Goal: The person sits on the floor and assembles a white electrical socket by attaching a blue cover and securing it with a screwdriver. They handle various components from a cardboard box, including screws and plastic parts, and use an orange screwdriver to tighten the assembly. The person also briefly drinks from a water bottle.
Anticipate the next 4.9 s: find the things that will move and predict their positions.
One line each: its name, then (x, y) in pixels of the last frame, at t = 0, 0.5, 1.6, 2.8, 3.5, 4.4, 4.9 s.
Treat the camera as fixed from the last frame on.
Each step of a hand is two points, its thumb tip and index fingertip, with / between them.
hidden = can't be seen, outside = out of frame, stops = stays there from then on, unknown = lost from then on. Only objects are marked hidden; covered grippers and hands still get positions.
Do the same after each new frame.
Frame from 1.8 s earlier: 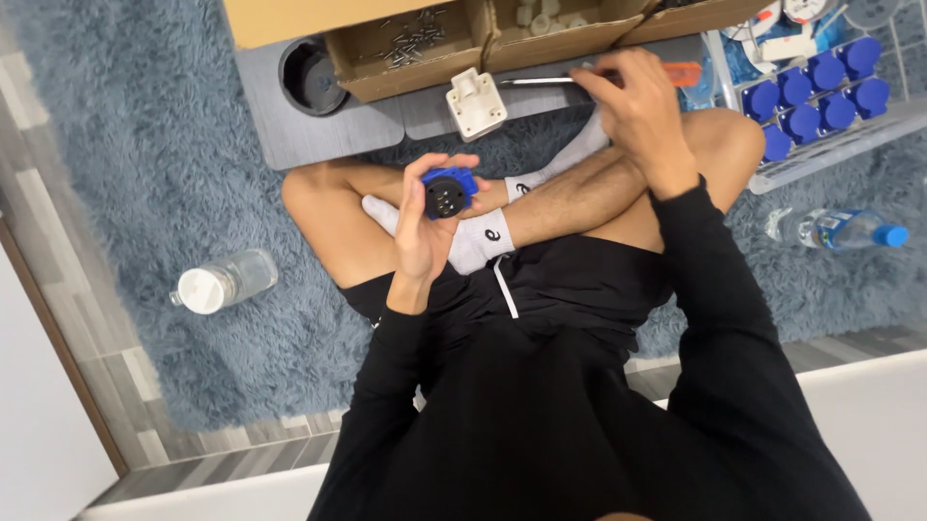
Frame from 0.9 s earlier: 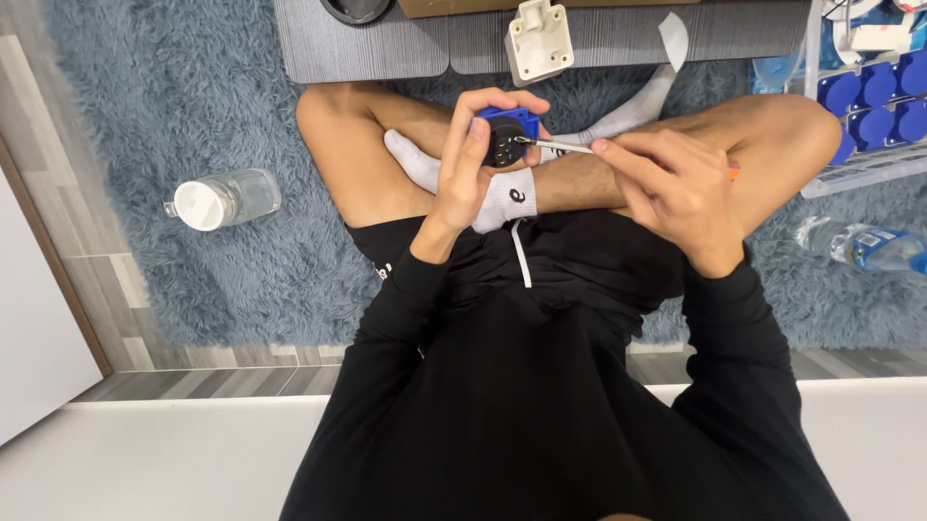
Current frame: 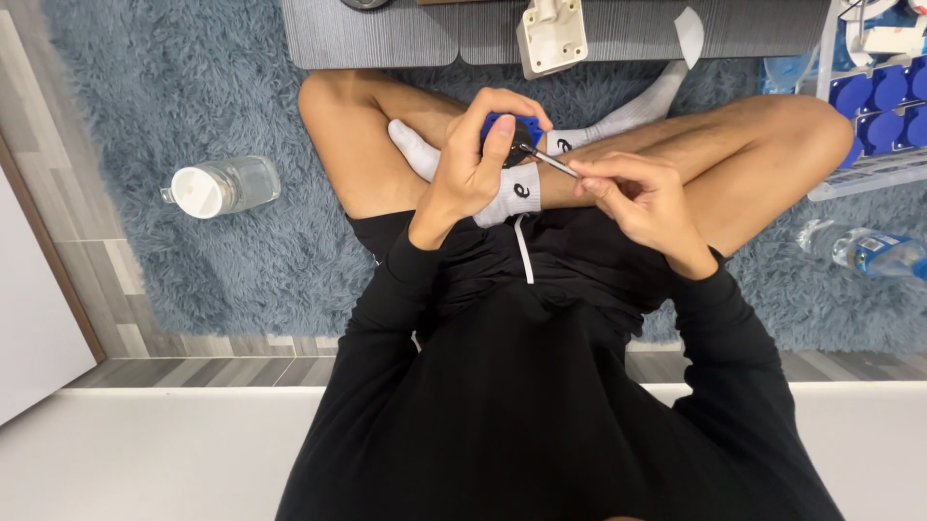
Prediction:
blue socket cover with black insert: (514, 137) (514, 130) (515, 134) (512, 131) (503, 132) (487, 107) (536, 103)
orange-handled screwdriver: (603, 185) (617, 167) (584, 210) (616, 179) (607, 190) (715, 10) (702, 5)
left hand: (511, 117)/(533, 114) (506, 105)/(529, 106) (513, 113)/(535, 119) (506, 96)/(528, 114) (492, 98)/(519, 109) (509, 133)/(489, 70) (555, 123)/(542, 67)
right hand: (586, 177)/(573, 162) (611, 157)/(584, 150) (569, 196)/(555, 178) (607, 161)/(576, 158) (569, 176)/(557, 167) (693, 20)/(668, 16) (662, 16)/(656, 5)

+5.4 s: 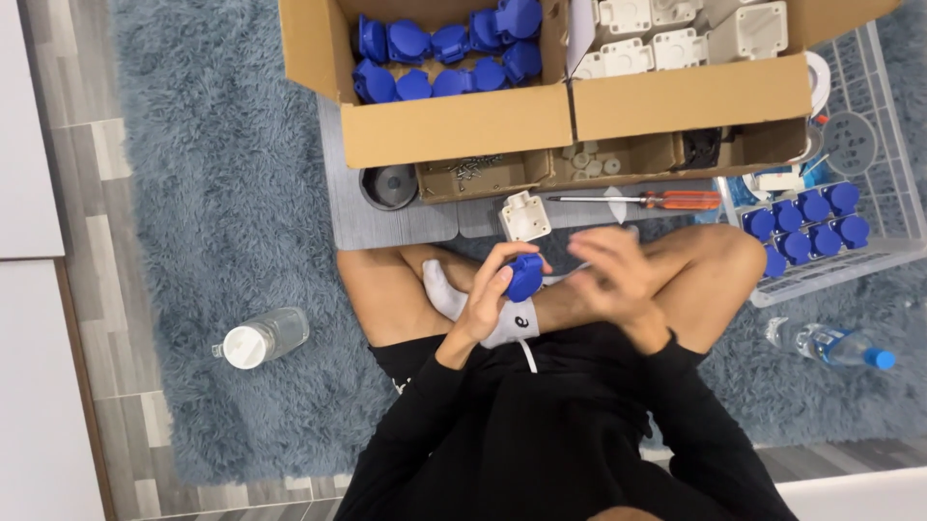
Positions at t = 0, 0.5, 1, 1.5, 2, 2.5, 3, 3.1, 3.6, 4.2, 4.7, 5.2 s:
blue socket cover with black insert: (523, 276) (516, 291) (527, 297) (526, 303) (526, 284) (523, 279) (524, 268) (526, 270) (524, 269) (519, 264) (520, 263) (528, 260)
left hand: (506, 267)/(536, 249) (497, 266)/(522, 242) (502, 276)/(529, 261) (503, 272)/(529, 255) (520, 287)/(531, 247) (549, 304)/(532, 250) (529, 292)/(519, 248) (532, 295)/(521, 252) (530, 293)/(516, 244) (523, 282)/(513, 238) (523, 281)/(510, 232) (533, 284)/(522, 242)
right hand: (561, 271)/(569, 245) (509, 302)/(512, 271) (532, 335)/(535, 270) (518, 334)/(530, 277) (516, 308)/(530, 264) (542, 275)/(535, 246) (552, 271)/(543, 246) (555, 268)/(542, 243) (550, 274)/(542, 243) (544, 279)/(536, 248) (544, 273)/(540, 244) (544, 269)/(537, 239)

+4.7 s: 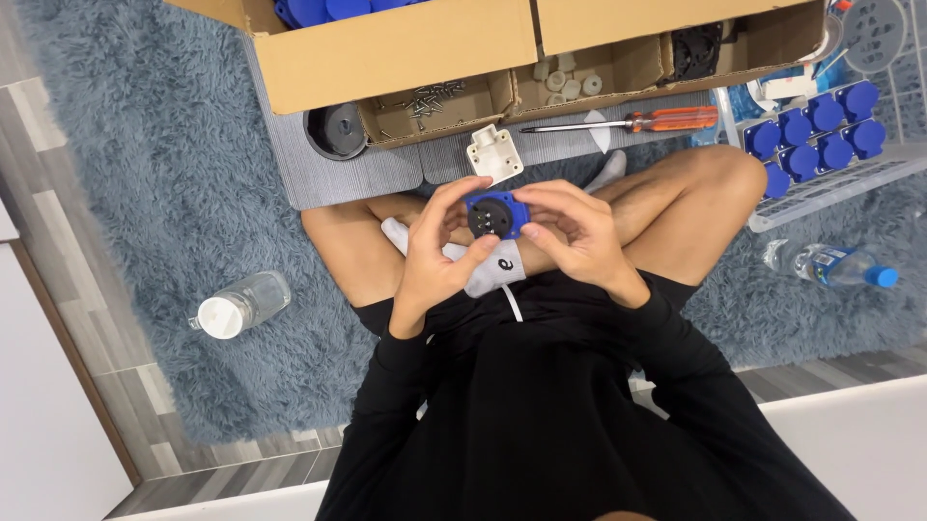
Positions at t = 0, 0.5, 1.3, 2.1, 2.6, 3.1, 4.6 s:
left hand: (499, 236)/(480, 180) (510, 238)/(493, 192) (501, 236)/(478, 175) (511, 240)/(487, 183) (497, 234)/(476, 178) (508, 242)/(493, 198) (509, 244)/(488, 193)

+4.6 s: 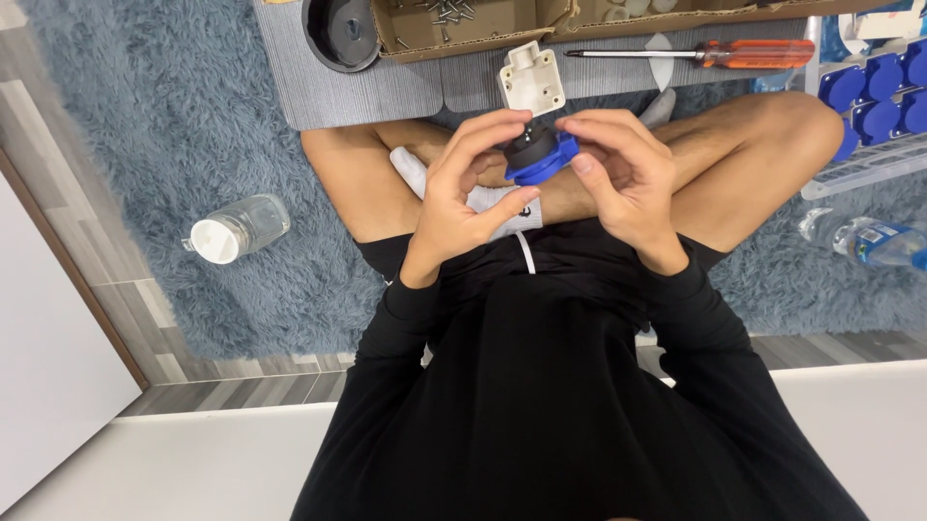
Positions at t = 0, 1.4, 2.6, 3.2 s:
left hand: (541, 190)/(523, 123) (538, 197)/(504, 137) (529, 195)/(507, 120) (523, 185)/(520, 137)
right hand: (575, 151)/(567, 120) (538, 190)/(554, 128) (522, 198)/(549, 125) (547, 178)/(557, 113)

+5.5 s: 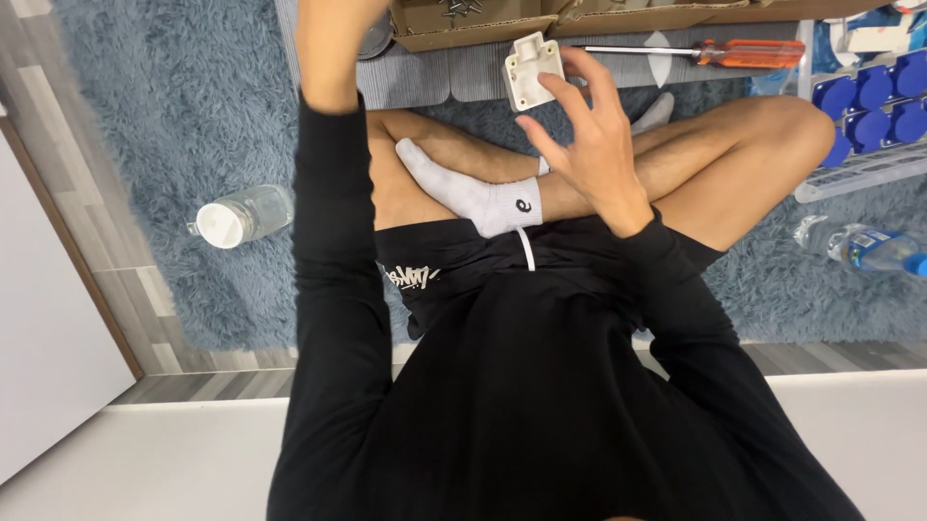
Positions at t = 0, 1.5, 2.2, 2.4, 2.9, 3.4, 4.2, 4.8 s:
white square socket housing: (533, 72) (539, 136) (539, 136) (536, 132) (538, 132) (539, 140) (541, 140) (537, 102)
left hand: outside/(433, 4) (533, 175)/(522, 86) (536, 175)/(519, 84) (535, 169)/(516, 80) (554, 188)/(504, 81) (562, 180)/(512, 98) (554, 162)/(519, 102) (549, 130)/(529, 70)
right hand: (523, 112)/(543, 81) (540, 168)/(585, 124) (541, 170)/(585, 124) (540, 176)/(586, 122) (579, 179)/(589, 108) (566, 171)/(572, 106) (620, 103)/(640, 79) (656, 83)/(650, 83)

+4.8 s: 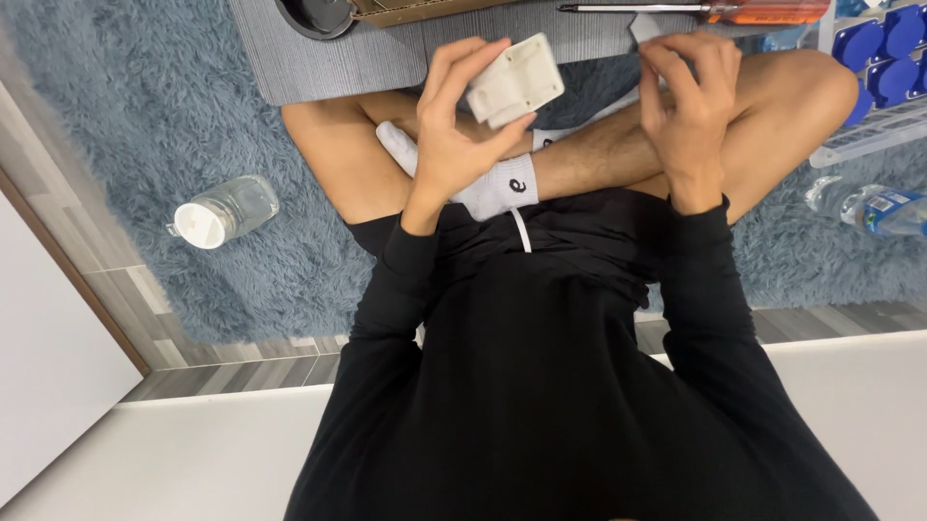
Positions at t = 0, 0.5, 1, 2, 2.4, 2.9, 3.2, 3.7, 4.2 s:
white square socket housing: (516, 82) (526, 58) (522, 71) stops
small thin white scraper piece: (655, 29) (603, 51) (518, 23) (515, 25) (512, 27) (514, 22) (514, 23) hidden hidden
left hand: (531, 112)/(505, 47) (532, 90)/(504, 33) (516, 100)/(501, 42) stops
right hand: (651, 49)/(643, 50) (610, 53)/(621, 43) (523, 45)/(509, 37) (518, 47)/(508, 40) stops

